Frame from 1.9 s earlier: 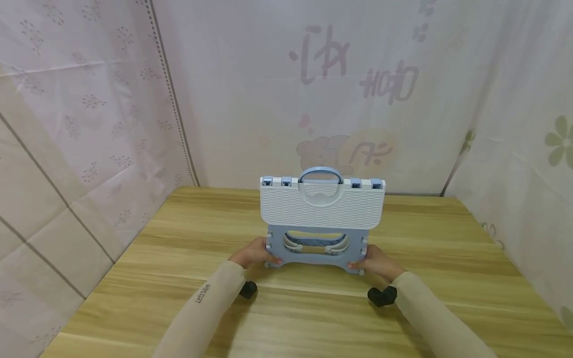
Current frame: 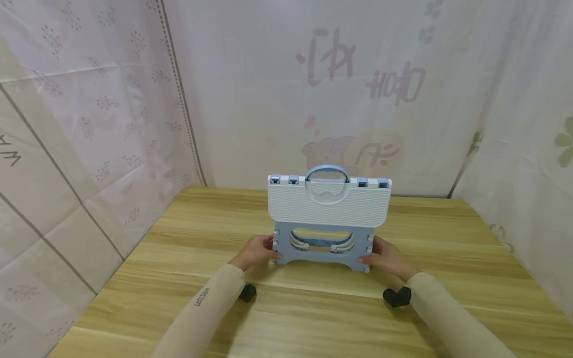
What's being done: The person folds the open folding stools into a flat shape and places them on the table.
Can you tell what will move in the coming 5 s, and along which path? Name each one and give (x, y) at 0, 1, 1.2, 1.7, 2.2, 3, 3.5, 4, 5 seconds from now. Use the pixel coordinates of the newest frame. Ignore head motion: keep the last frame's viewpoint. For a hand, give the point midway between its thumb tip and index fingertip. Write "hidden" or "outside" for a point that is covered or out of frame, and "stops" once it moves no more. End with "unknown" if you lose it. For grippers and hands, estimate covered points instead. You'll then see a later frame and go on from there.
left hand: (291, 246) (291, 249) (291, 249) (290, 249) (290, 248) (290, 248) (291, 237) (288, 232) (289, 232)
right hand: (370, 246) (369, 245) (369, 245) (368, 246) (368, 248) (368, 248) (369, 243) (372, 235) (375, 235)

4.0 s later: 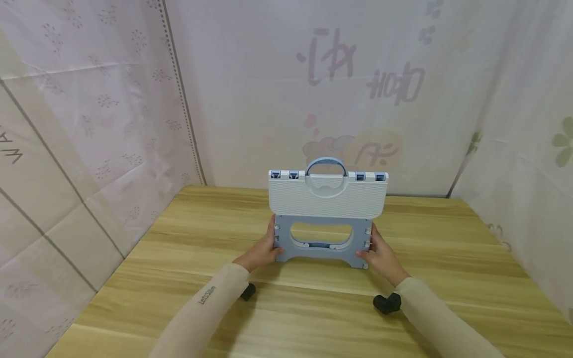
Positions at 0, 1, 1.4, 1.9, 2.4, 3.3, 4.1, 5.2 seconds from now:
right hand: (371, 234) (374, 235) (370, 241) (369, 242) (368, 244) (367, 245) stops

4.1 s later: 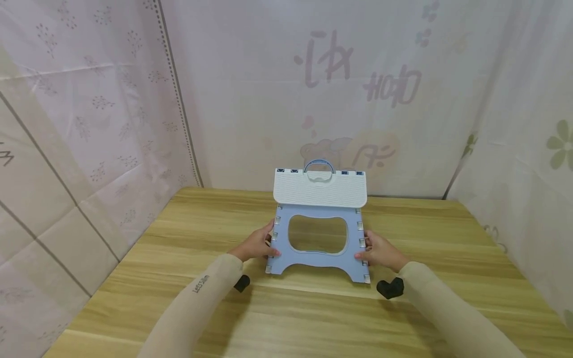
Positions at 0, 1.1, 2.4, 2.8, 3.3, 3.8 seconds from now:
blue and white folding stool: (319, 220) (318, 223) (317, 225) (316, 228) stops
left hand: (288, 236) (288, 239) (287, 252) (287, 254) stops

